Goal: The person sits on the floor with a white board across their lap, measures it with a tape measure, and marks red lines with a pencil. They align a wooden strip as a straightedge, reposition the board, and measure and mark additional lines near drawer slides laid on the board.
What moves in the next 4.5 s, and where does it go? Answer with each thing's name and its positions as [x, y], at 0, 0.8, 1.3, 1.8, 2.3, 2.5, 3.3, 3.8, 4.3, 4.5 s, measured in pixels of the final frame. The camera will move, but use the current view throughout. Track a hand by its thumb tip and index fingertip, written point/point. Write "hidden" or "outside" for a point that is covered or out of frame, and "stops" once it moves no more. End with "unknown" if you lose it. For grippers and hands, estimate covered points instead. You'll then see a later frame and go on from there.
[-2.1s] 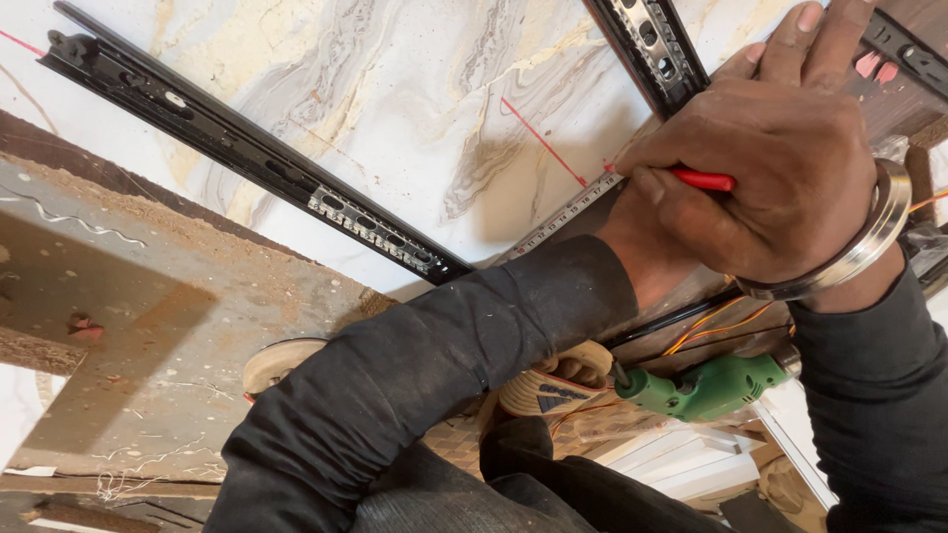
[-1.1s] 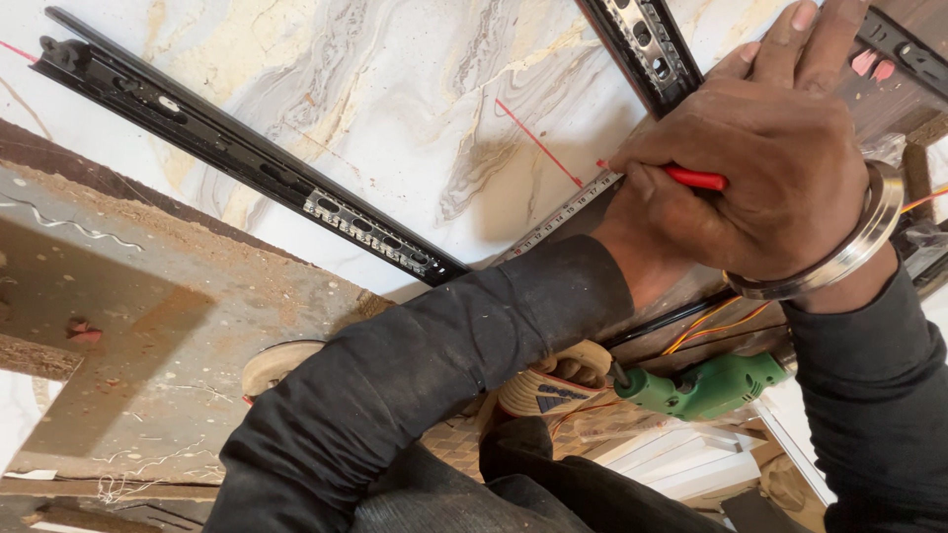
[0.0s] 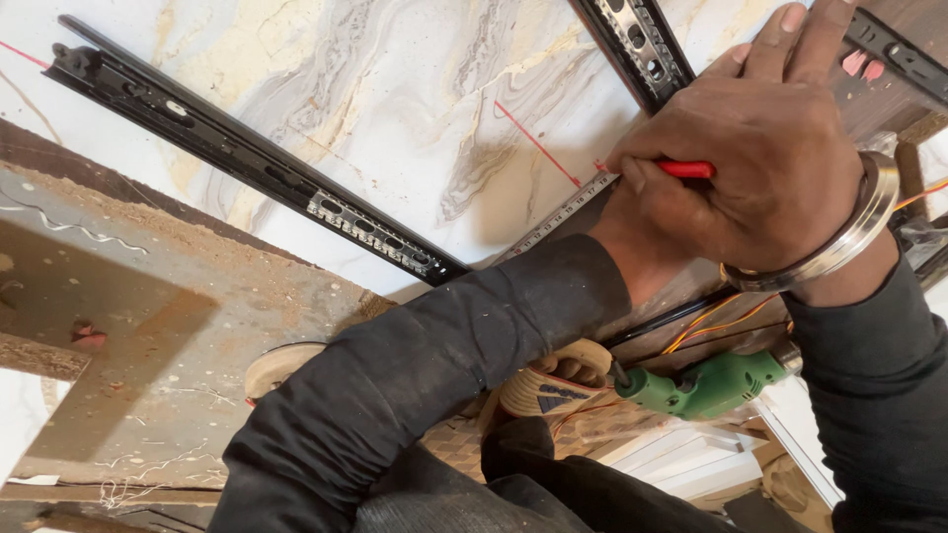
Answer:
red pencil: [670, 169] [669, 173] [668, 172] [835, 138] [819, 209] [751, 223] [467, 208] [401, 416] [644, 179] [648, 166]
white and yellow tape measure: [563, 212] [562, 215] [562, 213] [892, 19] [657, 228] stops
wooden strip with white face: hidden hidden hidden [72, 532] [72, 532] [72, 532] outside [182, 466] [539, 162] [568, 165]
left hand: [716, 206]/[730, 181] [714, 210]/[727, 182] [714, 208]/[728, 179] [728, 207]/[740, 156] [556, 390]/[544, 374] [394, 406]/[379, 388] [44, 502]/outside [216, 452]/[190, 428] [497, 158]/[442, 139] [507, 180]/[536, 122]
right hand: [635, 174]/[634, 151] [638, 179]/[637, 161] [626, 178]/[628, 150] [867, 164]/[809, 155] [831, 242]/[795, 198] [744, 246]/[718, 199] [462, 237]/[429, 192] [389, 453]/[368, 412] [585, 225]/[616, 192] [586, 201]/[617, 182]

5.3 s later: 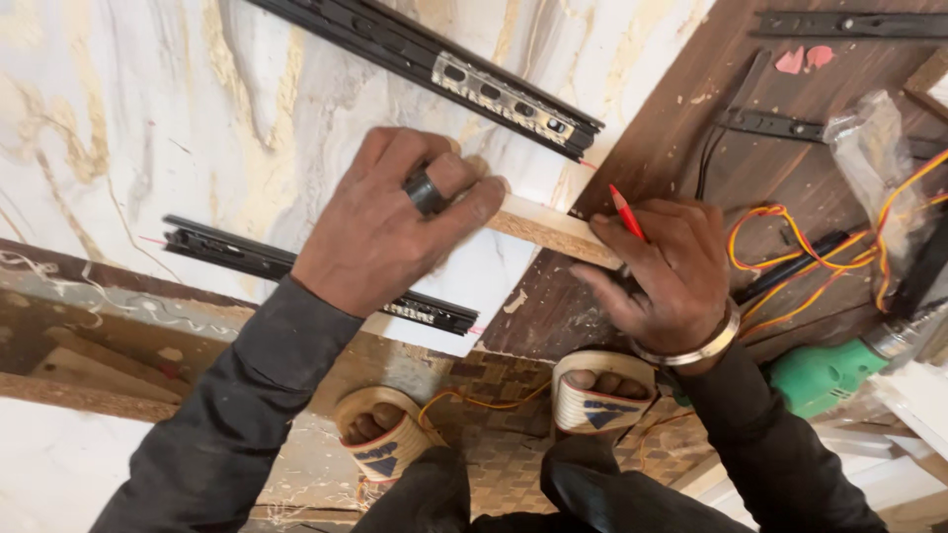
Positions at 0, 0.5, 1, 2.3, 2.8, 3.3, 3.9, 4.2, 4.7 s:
red pencil: [630, 219] [627, 202] [636, 189] [625, 205] [642, 193] [586, 209] [576, 202] [578, 196] [559, 196]
wooden strip with white face: [536, 225] [543, 221] [547, 211] [543, 217] [542, 283] [506, 407] [483, 387] [478, 383] [475, 382]
left hand: [461, 203]/[490, 182] [470, 197]/[500, 178] [476, 187]/[490, 180] [460, 206]/[504, 175] [460, 239]/[500, 231] [447, 404]/[464, 386] [448, 398]/[450, 374] [446, 393]/[444, 371] [444, 390]/[443, 366]
right hand: [577, 265]/[606, 223] [592, 246]/[604, 215] [601, 235]/[613, 210] [596, 251]/[603, 214] [599, 276]/[621, 213] [583, 248]/[557, 213] [573, 233]/[540, 201] [590, 231]/[548, 203] [563, 226]/[535, 201]

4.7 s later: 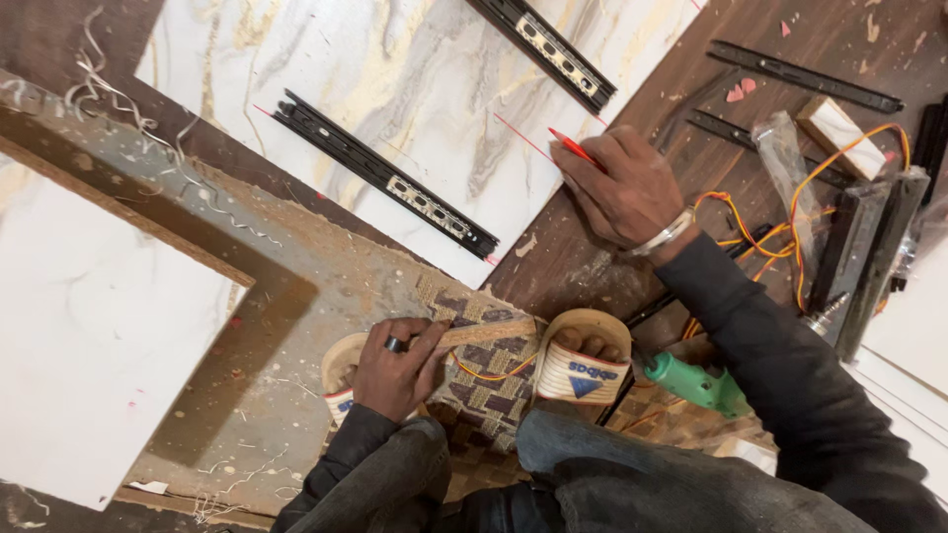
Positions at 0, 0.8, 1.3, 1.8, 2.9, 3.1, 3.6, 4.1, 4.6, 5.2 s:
red pencil: [575, 150] [586, 152] [582, 155] [585, 189] [576, 176] [565, 169] [569, 169] [525, 136] [514, 113] [587, 186]
right hand: [572, 179]/[558, 148] [592, 183]/[566, 150] [590, 185]/[565, 157] [581, 208]/[564, 179] [579, 200]/[553, 169] [571, 199]/[544, 167] [569, 191]/[540, 155] [533, 162]/[510, 134] [520, 152]/[498, 118] [580, 211]/[564, 177]

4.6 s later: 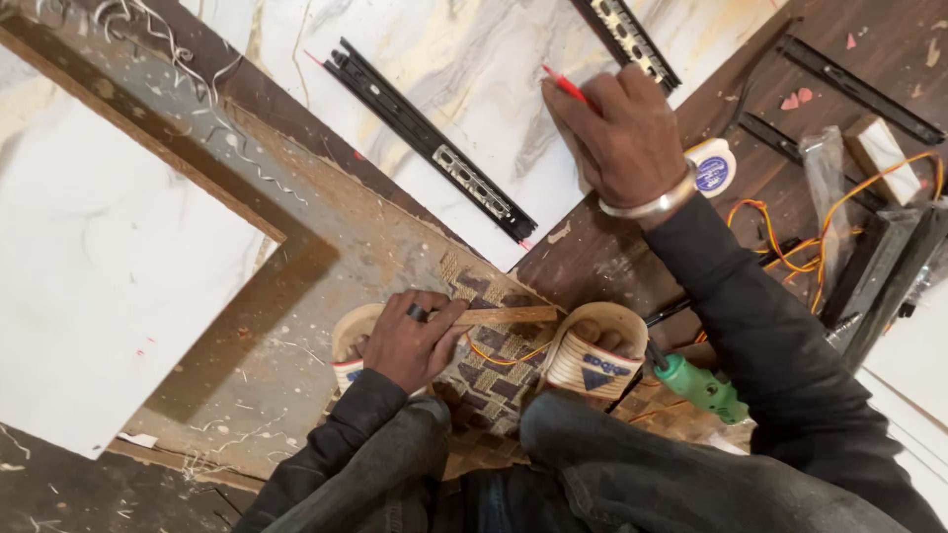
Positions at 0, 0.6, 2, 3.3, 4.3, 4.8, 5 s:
red pencil: [572, 92] [635, 177] [673, 209] [791, 18] [780, 13] [867, 50] [793, 65]
white and yellow tape measure: [709, 167] [709, 167] [646, 237] [763, 78] [754, 55] [761, 50] [764, 54]
wooden strip with white face: [490, 317] [485, 314] [553, 298] [551, 289] [620, 287] hidden hidden
left hand: [456, 327]/[462, 300] [453, 327]/[455, 300] [526, 313]/[526, 264] [482, 267]/[478, 273] [657, 202]/[683, 141] [674, 189]/[710, 132] [683, 197]/[711, 131]
right hand: [571, 134]/[556, 95] [623, 202]/[615, 165] [617, 259]/[645, 212] [761, 96]/[779, 56] [757, 86]/[768, 37] [766, 91]/[798, 19] [761, 162]/[769, 74]

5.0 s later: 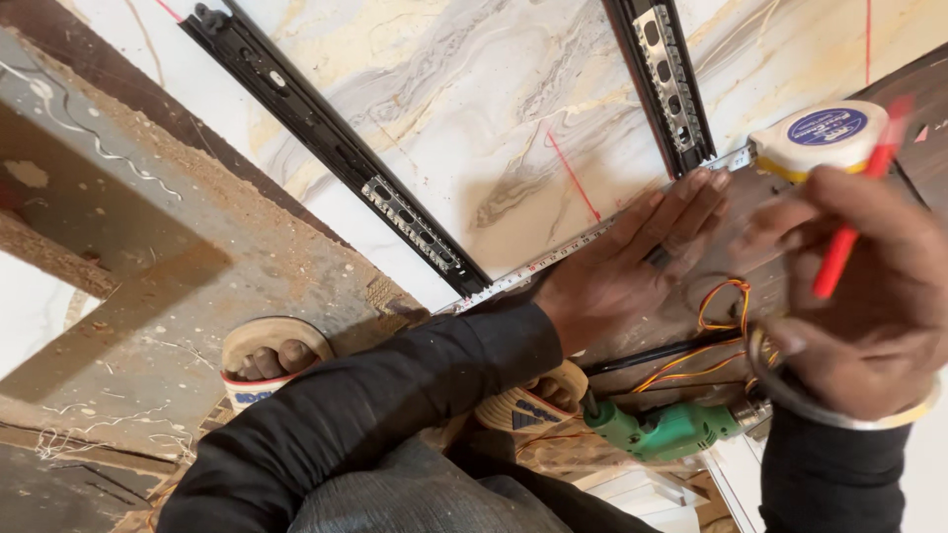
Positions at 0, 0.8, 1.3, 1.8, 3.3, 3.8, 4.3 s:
red pencil: [862, 200] [665, 225] stops
left hand: [665, 258]/[721, 199] [644, 289]/[652, 270] [641, 285]/[661, 265] [645, 285]/[659, 251] [647, 294]/[659, 245] stops
right hand: [774, 303]/[826, 197] [649, 213]/[645, 203] [631, 215]/[633, 199] stops

